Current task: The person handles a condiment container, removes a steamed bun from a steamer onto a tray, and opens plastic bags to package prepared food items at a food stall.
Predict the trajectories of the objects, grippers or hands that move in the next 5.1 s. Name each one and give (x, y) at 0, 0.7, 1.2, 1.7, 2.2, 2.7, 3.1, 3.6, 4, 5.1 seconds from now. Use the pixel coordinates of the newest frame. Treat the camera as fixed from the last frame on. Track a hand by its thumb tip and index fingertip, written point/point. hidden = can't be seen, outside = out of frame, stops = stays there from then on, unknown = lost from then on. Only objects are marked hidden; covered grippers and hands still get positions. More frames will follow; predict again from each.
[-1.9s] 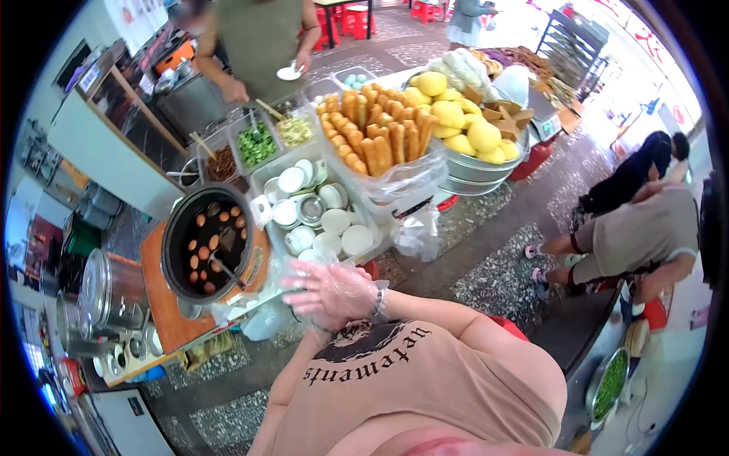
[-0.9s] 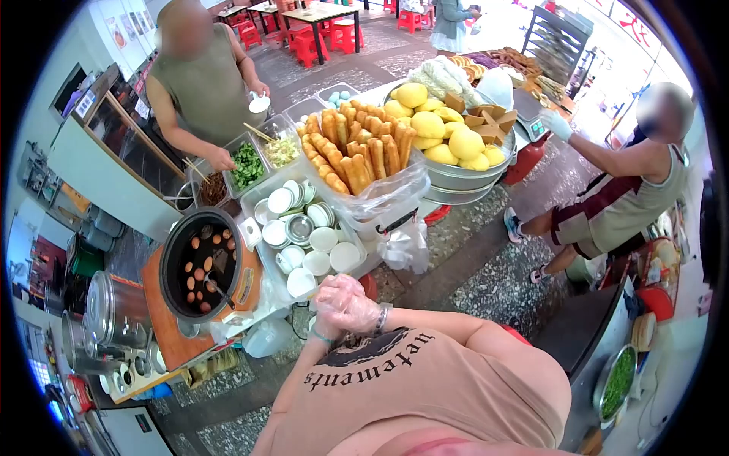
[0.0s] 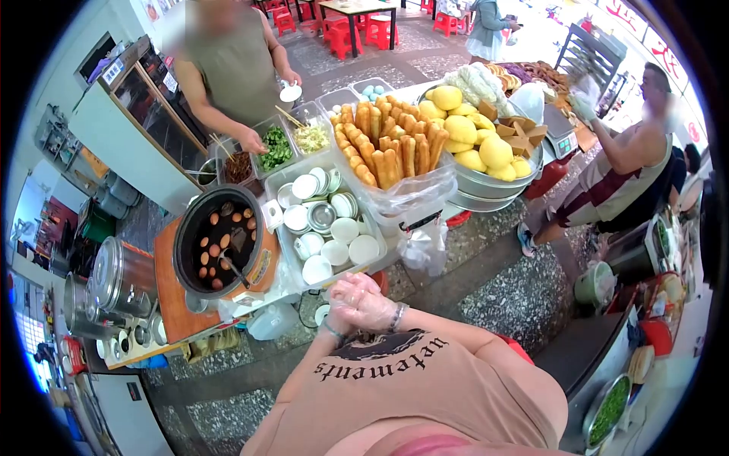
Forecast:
left hand: (369, 286)/(375, 291) (369, 287)/(373, 291) (364, 286)/(370, 291) (363, 288)/(370, 294) (360, 293)/(368, 299) (359, 293)/(366, 298) (364, 291)/(368, 296) (358, 293)/(365, 301) (334, 300)/(340, 304) (289, 311)/(295, 304)
right hand: (339, 314)/(332, 298) (339, 313)/(334, 296) (341, 316)/(334, 300) (338, 319)/(334, 304) (342, 320)/(338, 307) (339, 323)/(334, 309) (340, 322)/(334, 308) (336, 319)/(327, 305) (307, 324)/(302, 310) (264, 330)/(261, 315)

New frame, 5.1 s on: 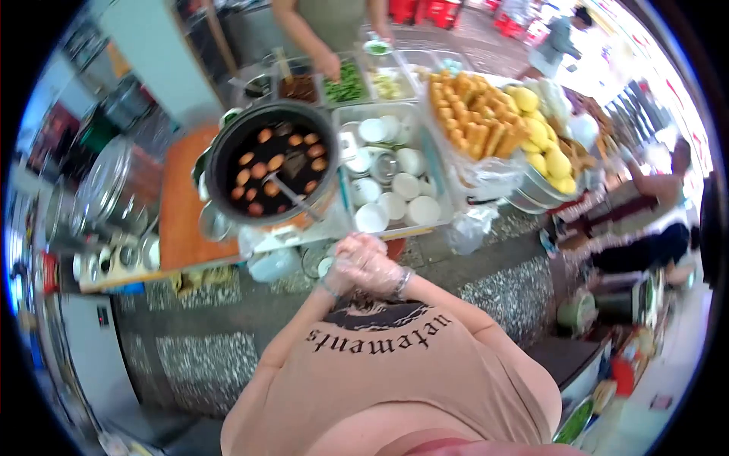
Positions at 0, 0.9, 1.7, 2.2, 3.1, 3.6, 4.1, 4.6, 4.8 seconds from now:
left hand: (378, 258)/(382, 251) (390, 251)/(386, 242) (427, 165)/(437, 161) (436, 183)/(434, 178) (240, 365)/(237, 352) (167, 362)/(168, 348) (101, 321)/(104, 319) (98, 370)/(100, 367) (104, 405)/(106, 403)
right hand: (341, 276)/(338, 256) (362, 277)/(361, 260) (415, 259)/(408, 260) (431, 269)/(432, 268) (263, 348)/(256, 354) (183, 375)/(181, 375) (110, 297)/(110, 298) (106, 360)/(108, 361) (106, 398)/(108, 400)

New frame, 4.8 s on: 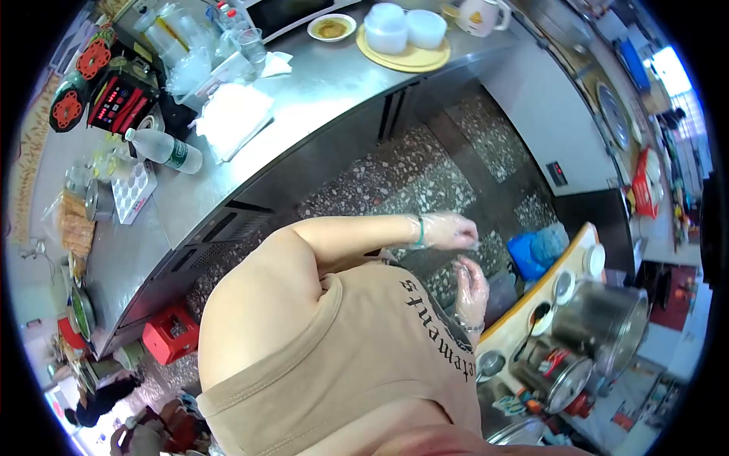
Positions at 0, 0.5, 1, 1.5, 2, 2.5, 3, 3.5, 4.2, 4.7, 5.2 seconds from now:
crumpled white paper tissue: (277, 64) (277, 64) (279, 56) (332, 76) (505, 155) (567, 231) (559, 312) (514, 350) (520, 333) (514, 330) (578, 316)
left hand: (472, 246)/(471, 241) (385, 90)/(373, 80) (287, 62)/(283, 58) (337, 68)/(332, 72) (507, 148)/(508, 148) (572, 227)/(570, 227) (564, 315)/(557, 315) (543, 311)/(540, 310) (537, 318)/(534, 315) (544, 320)/(540, 317) (583, 304)/(580, 309)
right hand: (462, 273)/(462, 262) (464, 144)/(461, 137) (411, 83)/(408, 80) (429, 73)/(428, 77) (416, 305)/(403, 308) (455, 281)/(445, 272) (557, 316)/(556, 318) (516, 345)/(514, 346) (515, 327)/(517, 332) (514, 327)/(515, 327) (578, 320)/(577, 316)

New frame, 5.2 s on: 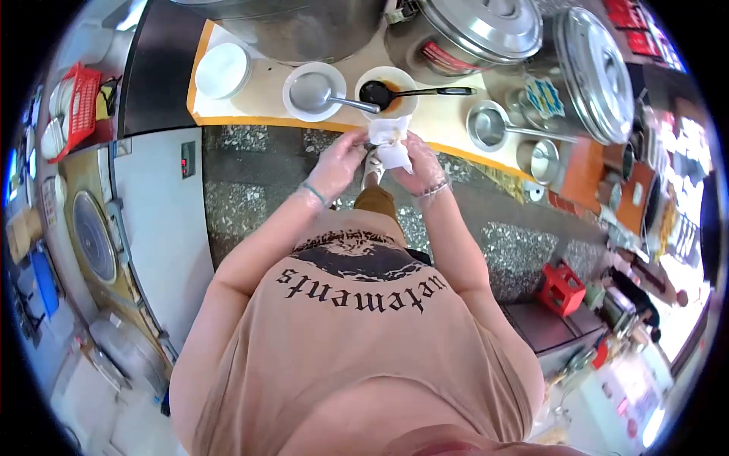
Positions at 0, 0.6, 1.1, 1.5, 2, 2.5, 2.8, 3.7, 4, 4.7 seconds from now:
crumpled white paper tissue: (391, 142) (297, 231) (471, 355) (509, 376) (567, 345) hidden hidden hidden hidden hidden
left hand: (366, 154)/(370, 136) (290, 250)/(301, 228) (467, 361)/(477, 349) (511, 372)/(511, 372) (568, 344)/(567, 340) (586, 341)/(585, 338) (602, 336)/(602, 334) (628, 315)/(628, 313) stops
right hand: (398, 140)/(385, 130) (314, 238)/(307, 211) (472, 363)/(480, 353) (509, 380)/(527, 372) (567, 347)/(571, 342) (577, 346)/(574, 343) (594, 338)/(595, 337) (630, 333)/(631, 332) (625, 322)/(631, 321) (626, 322)/(629, 315)

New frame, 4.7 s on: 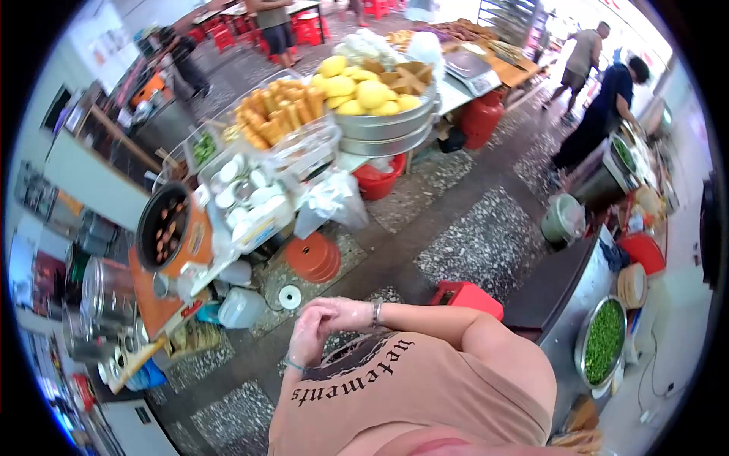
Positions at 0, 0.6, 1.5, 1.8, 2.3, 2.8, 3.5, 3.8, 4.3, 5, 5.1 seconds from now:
left hand: (320, 314)/(330, 313) (164, 375)/(171, 353) (145, 311)/(144, 297) (170, 321)/(163, 303) (195, 328)/(194, 316) (200, 331)/(203, 333) (137, 315)/(147, 296) (148, 323)/(155, 311) (156, 342)/(161, 333) (177, 293)/(184, 288) (188, 278)/(195, 273)
right hand: (318, 333)/(301, 314) (181, 362)/(179, 368) (190, 364)/(196, 364) (182, 326)/(178, 305) (182, 283)/(193, 255) (197, 270)/(209, 256) (151, 305)/(153, 289) (157, 225)/(162, 219) (188, 148)/(195, 139) (161, 237)/(165, 233) (200, 150)/(202, 152)

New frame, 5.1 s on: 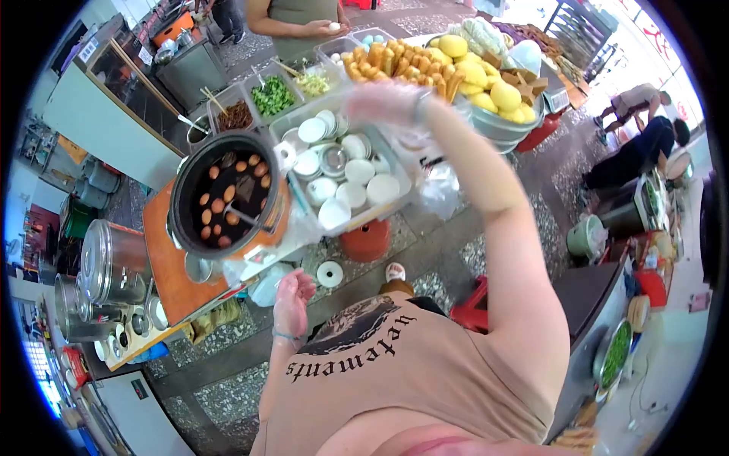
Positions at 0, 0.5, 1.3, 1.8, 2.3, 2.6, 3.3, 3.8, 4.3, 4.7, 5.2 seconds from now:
left hand: (291, 280)/(300, 273) (345, 226)/(350, 223) (364, 185)/(352, 188) (392, 182)/(381, 181) (381, 187)/(373, 179) (381, 188)/(372, 180) (383, 182)/(377, 182) (382, 184)/(378, 186) (384, 185)/(376, 185) (381, 189)/(372, 189) (386, 144)/(378, 141)
right hand: (366, 102)/(360, 104) (349, 57)/(340, 51) (511, 10)/(516, 10) (432, 52)/(408, 56) outside (375, 99)/(365, 109) (430, 97)/(408, 97) (425, 15)/(420, 11) (535, 25)/(531, 23) (574, 35)/(574, 28) (459, 117)/(444, 106)

